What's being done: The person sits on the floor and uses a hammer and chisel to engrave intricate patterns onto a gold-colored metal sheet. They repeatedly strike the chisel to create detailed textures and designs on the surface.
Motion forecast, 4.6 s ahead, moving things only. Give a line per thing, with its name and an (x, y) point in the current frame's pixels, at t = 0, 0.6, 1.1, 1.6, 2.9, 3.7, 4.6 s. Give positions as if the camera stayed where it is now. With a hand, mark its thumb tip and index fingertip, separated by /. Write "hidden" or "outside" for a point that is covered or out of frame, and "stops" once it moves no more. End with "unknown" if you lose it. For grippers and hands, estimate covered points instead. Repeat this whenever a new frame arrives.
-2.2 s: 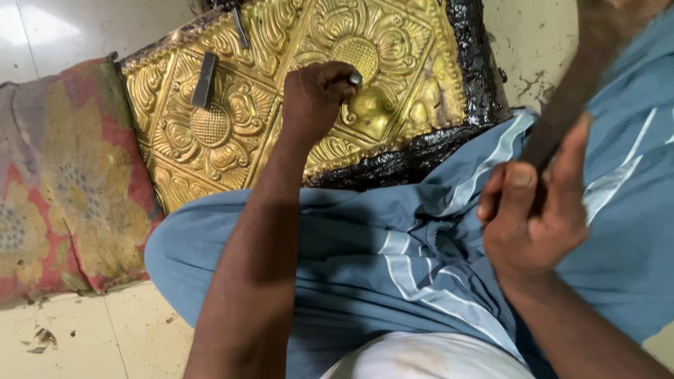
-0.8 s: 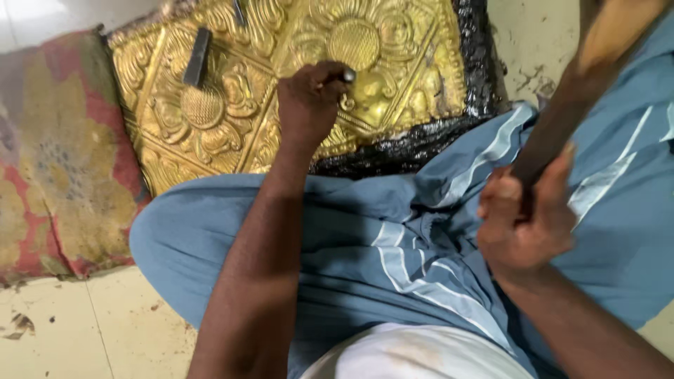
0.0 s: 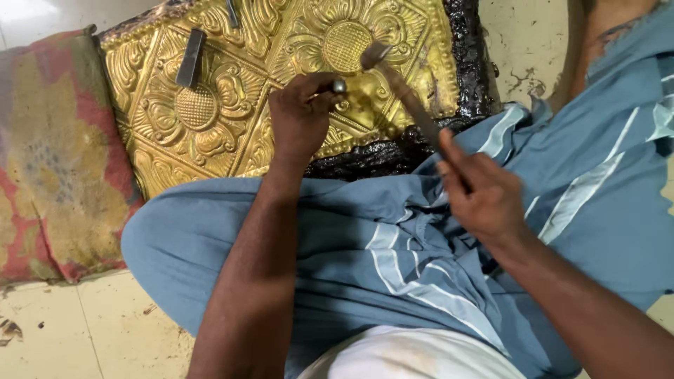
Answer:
wooden-handled hammer: (419, 116) (423, 114) (491, 105) (587, 112) (417, 110) (468, 102) (439, 109)
round-headed steel chisel: (334, 92) (335, 98) (308, 67) (345, 82) (336, 80) (340, 74) (341, 84)
left hand: (334, 90)/(340, 75) (327, 97)/(339, 84) (321, 77)/(320, 62) (343, 76)/(353, 70) (332, 74)/(344, 66) (333, 77)/(343, 69) (337, 81)/(346, 71)
right hand: (449, 171)/(456, 137) (451, 172)/(457, 139) (473, 181)/(501, 139) (512, 171)/(542, 139) (440, 164)/(451, 126) (456, 165)/(476, 128) (449, 164)/(461, 130)

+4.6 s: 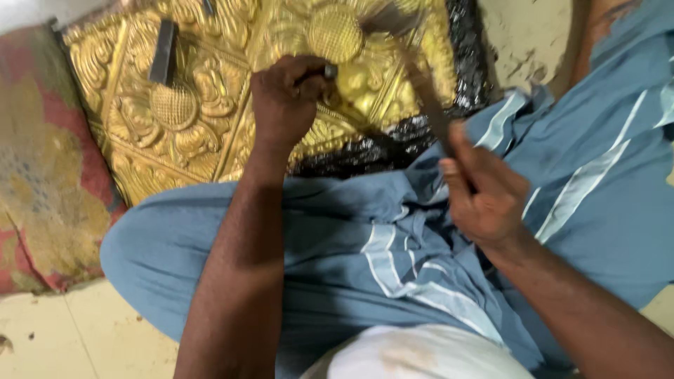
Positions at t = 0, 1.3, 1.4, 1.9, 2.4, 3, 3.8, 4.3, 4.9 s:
wooden-handled hammer: (430, 103) (479, 109) (494, 103) (480, 101) (423, 82) (454, 51) (437, 66) (525, 72) (485, 102)
round-headed steel chisel: (324, 76) (262, 71) (272, 61) (332, 61) (341, 61) (339, 57) (351, 49) (355, 58) (360, 55)
left hand: (320, 72)/(328, 62) (264, 66)/(232, 40) (284, 55)/(260, 31) (341, 48)/(333, 34) (336, 62)/(319, 26) (339, 55)/(320, 24) (342, 52)/(330, 17) (346, 57)/(335, 25) (352, 58)/(340, 26)
right hand: (440, 160)/(453, 126) (476, 178)/(502, 128) (489, 178)/(513, 129) (496, 171)/(514, 116) (471, 138)/(451, 87) (482, 103)/(468, 57) (500, 117)/(475, 80) (517, 110)/(513, 70) (509, 125)/(501, 98)

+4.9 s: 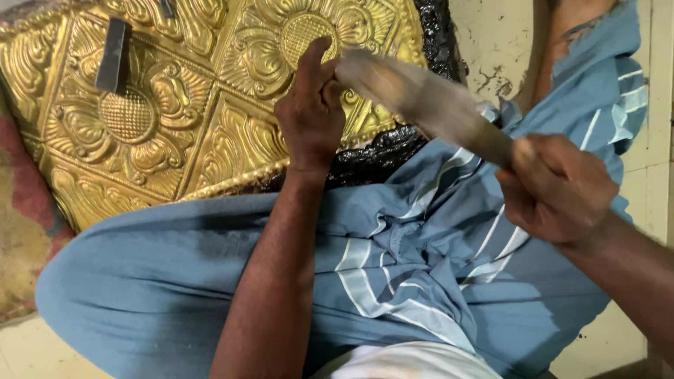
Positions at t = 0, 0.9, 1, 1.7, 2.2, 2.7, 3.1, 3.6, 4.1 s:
wooden-handled hammer: (469, 132) (486, 126) (430, 118) (464, 121) (471, 97) (416, 95) (427, 86) (473, 123) (427, 88)
round-headed steel chisel: (338, 76) (346, 77) (340, 83) (350, 81) (308, 67) (327, 73) (327, 76) (329, 78) (323, 66)
left hand: (329, 78)/(319, 45) (334, 77)/(330, 48) (334, 73)/(334, 45) (338, 81)/(337, 47) (315, 62)/(286, 35) (315, 71)/(302, 35) (316, 69)/(302, 34) (322, 73)/(304, 40) (320, 70)/(295, 41)
right hand: (489, 152)/(488, 130) (492, 153)/(496, 126) (481, 156)/(479, 131) (484, 161)/(488, 138) (506, 157)/(514, 121) (476, 151)/(459, 114) (482, 145)/(474, 110) (483, 146)/(484, 120) (465, 140)/(454, 110)

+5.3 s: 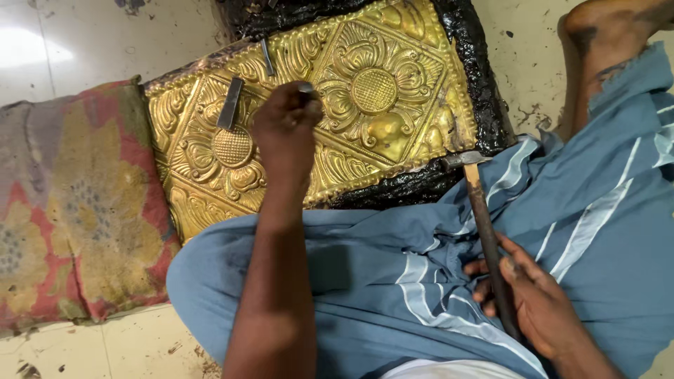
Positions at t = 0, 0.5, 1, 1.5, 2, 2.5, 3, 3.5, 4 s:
wooden-handled hammer: (484, 232) (460, 194) (428, 155) (466, 136) (486, 136) (475, 153) (458, 141) (434, 159) (465, 147)
round-headed steel chisel: (302, 94) (363, 107) (364, 111) (359, 98) (358, 107) (361, 121) (360, 125) (362, 131) (364, 114)
left hand: (319, 106)/(314, 88) (365, 107)/(369, 96) (367, 110)/(372, 104) (358, 102)/(363, 97) (355, 109)/(364, 101) (356, 119)/(365, 110) (358, 124)/(365, 112) (355, 127)/(366, 116) (363, 114)/(369, 106)
right hand: (501, 266)/(490, 238) (466, 241)/(476, 202) (455, 194)/(464, 159) (475, 201)/(490, 167) (480, 197)/(500, 168) (475, 197)/(491, 164) (467, 192)/(480, 161) (454, 200)/(459, 169) (478, 197)/(491, 165)

